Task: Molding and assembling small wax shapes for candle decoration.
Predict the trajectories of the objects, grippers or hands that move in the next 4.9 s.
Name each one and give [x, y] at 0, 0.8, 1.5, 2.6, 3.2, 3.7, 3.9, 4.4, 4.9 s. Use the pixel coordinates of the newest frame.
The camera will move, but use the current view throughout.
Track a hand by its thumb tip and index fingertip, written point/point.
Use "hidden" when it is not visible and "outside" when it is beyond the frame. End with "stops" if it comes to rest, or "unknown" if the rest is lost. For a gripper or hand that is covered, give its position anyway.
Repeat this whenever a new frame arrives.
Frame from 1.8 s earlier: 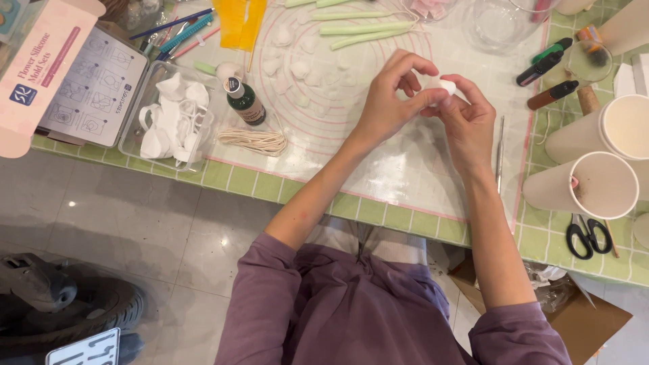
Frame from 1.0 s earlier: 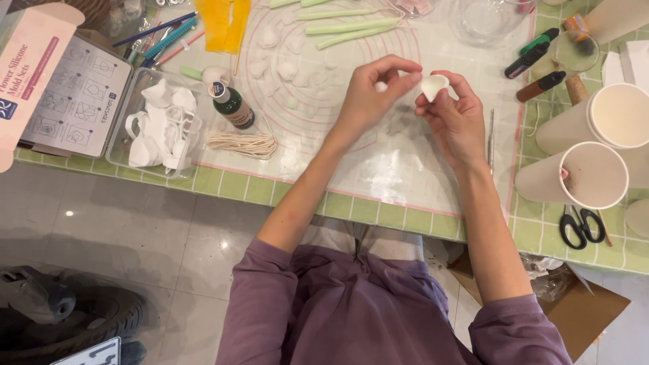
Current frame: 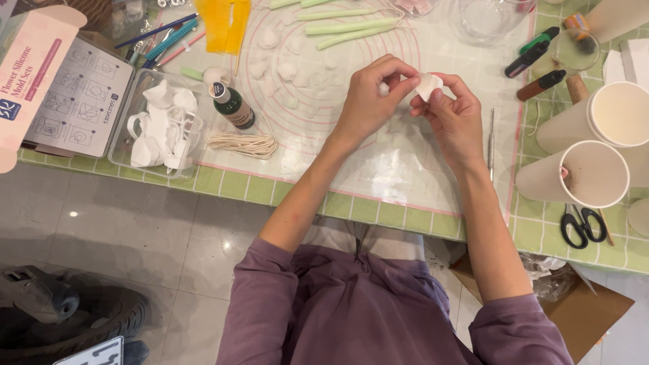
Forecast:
white silicone petal mold half (cupped): [432, 85] [448, 101] [449, 97] [470, 80] [466, 79] [475, 80] [484, 78] [483, 77] [438, 79]
white silicone petal mold half (domed): [383, 88] [382, 91] [359, 73] hidden hidden hidden hidden hidden hidden
left hand: [415, 82]/[414, 80] [417, 88]/[415, 83] [381, 71]/[378, 67] [350, 77]/[344, 68] [351, 76]/[348, 75] [351, 78]/[344, 73] [351, 79]/[346, 73] [350, 79]/[349, 75] [373, 70]/[370, 69]
right hand: [433, 90]/[427, 79] [426, 92]/[424, 100] [428, 91]/[426, 89] [484, 74]/[471, 52] [483, 75]/[470, 51] [490, 75]/[480, 52] [501, 76]/[493, 52] [502, 75]/[495, 52] [452, 80]/[443, 59]

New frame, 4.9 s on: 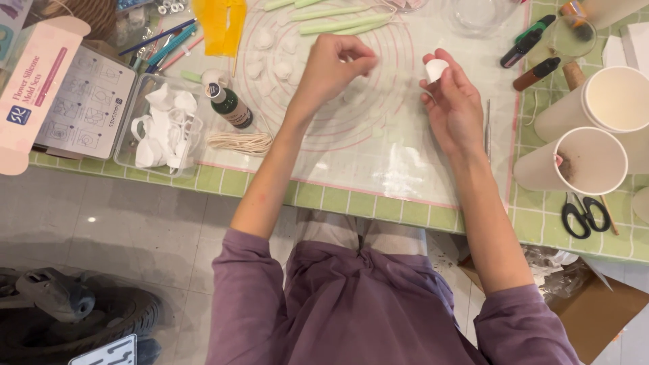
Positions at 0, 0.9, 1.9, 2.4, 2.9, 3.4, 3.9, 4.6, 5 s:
white silicone petal mold half (cupped): [436, 70] [422, 75] [419, 82] [423, 82] [420, 84] [420, 84] [418, 85] [434, 77] [438, 77]
white silicone petal mold half (domed): hidden hidden hidden hidden hidden hidden hidden [409, 48] [425, 59]
pale green wax petal: hidden hidden hidden hidden hidden hidden [417, 84] [434, 74] [438, 74]
left hand: [370, 64]/[368, 63] [416, 75]/[410, 78] [414, 80]/[405, 65] [419, 80]/[411, 68] [414, 84]/[411, 71] [413, 83]/[410, 75] [415, 78]/[409, 75] [415, 60]/[412, 35] [416, 66]/[428, 44]
right hand: [450, 70]/[441, 51] [436, 80]/[421, 61] [424, 84]/[416, 64] [428, 82]/[420, 63] [427, 84]/[418, 66] [429, 84]/[418, 66] [431, 82]/[416, 69] [451, 75]/[436, 64] [457, 74]/[441, 64]

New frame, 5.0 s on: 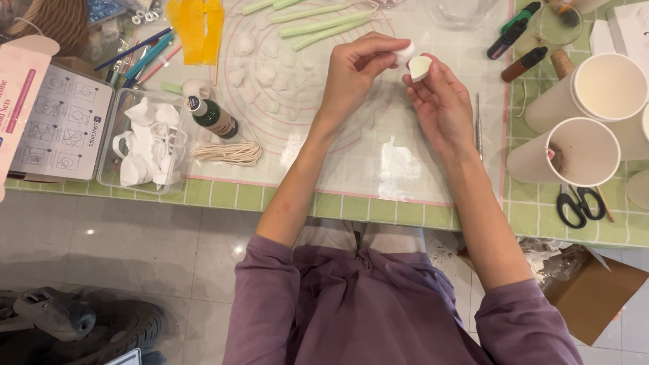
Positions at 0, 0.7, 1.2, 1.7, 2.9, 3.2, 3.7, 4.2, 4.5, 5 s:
white silicone petal mold half (cupped): [419, 69] [422, 73] [427, 69] [428, 77] [418, 84] [414, 83] [423, 80] [420, 88] [423, 92] [412, 77]
white silicone petal mold half (domed): [404, 53] [423, 62] [426, 64] [427, 64] [418, 77] [414, 76] [426, 69] [420, 79] [423, 83] [414, 67]
left hand: [395, 60]/[406, 36] [408, 77]/[421, 68] [417, 84]/[417, 73] [428, 97]/[428, 55] [417, 88]/[419, 75] [417, 88]/[417, 76] [419, 90]/[419, 58] [432, 104]/[437, 68] [433, 97]/[436, 71] [420, 90]/[429, 57]
right hand: [438, 65]/[421, 56] [441, 65]/[423, 64] [433, 71]/[423, 53] [430, 84]/[435, 47] [425, 87]/[425, 68] [423, 86]/[421, 67] [415, 89]/[433, 47] [418, 88]/[416, 76] [420, 89]/[413, 83] [431, 85]/[423, 55]

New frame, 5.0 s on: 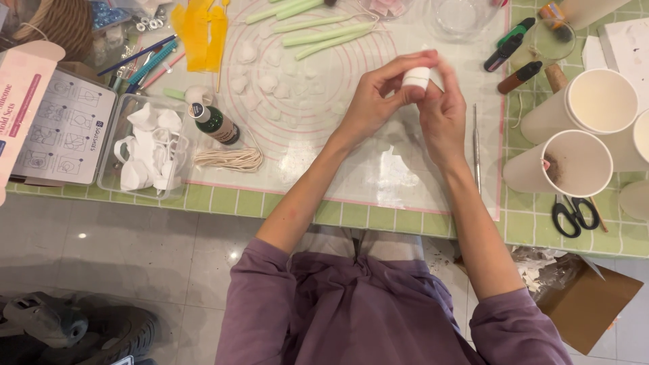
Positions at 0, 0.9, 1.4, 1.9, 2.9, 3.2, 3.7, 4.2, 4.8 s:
white silicone petal mold half (cupped): [415, 82] [407, 83] [420, 87] [411, 89] [410, 91] [409, 88] [415, 83] [420, 81] [423, 112]
white silicone petal mold half (domed): [417, 73] [408, 75] [421, 77] [412, 80] [414, 83] [413, 81] [414, 76] [394, 58] [413, 75]
left hand: [423, 95]/[432, 64] [418, 89]/[418, 66] [424, 97]/[421, 70] [416, 94]/[418, 81] [412, 89]/[422, 87] [406, 81]/[414, 64] [421, 92]/[413, 60] [381, 59]/[396, 37] [405, 70]/[423, 60]
right hand: [434, 90]/[425, 62] [428, 89]/[421, 59] [434, 88]/[423, 60] [433, 89]/[416, 61] [423, 97]/[419, 60] [421, 95]/[417, 65] [421, 89]/[421, 68] [432, 82]/[422, 61] [438, 82]/[408, 88]

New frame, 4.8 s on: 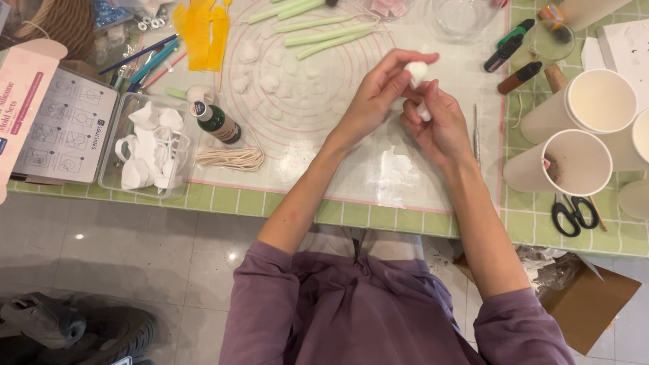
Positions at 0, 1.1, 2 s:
left hand: [407, 69]/[425, 60] [402, 82]/[404, 77] [401, 87]/[404, 81]
right hand: [439, 82]/[409, 88] [420, 85]/[408, 71] [421, 86]/[416, 92]

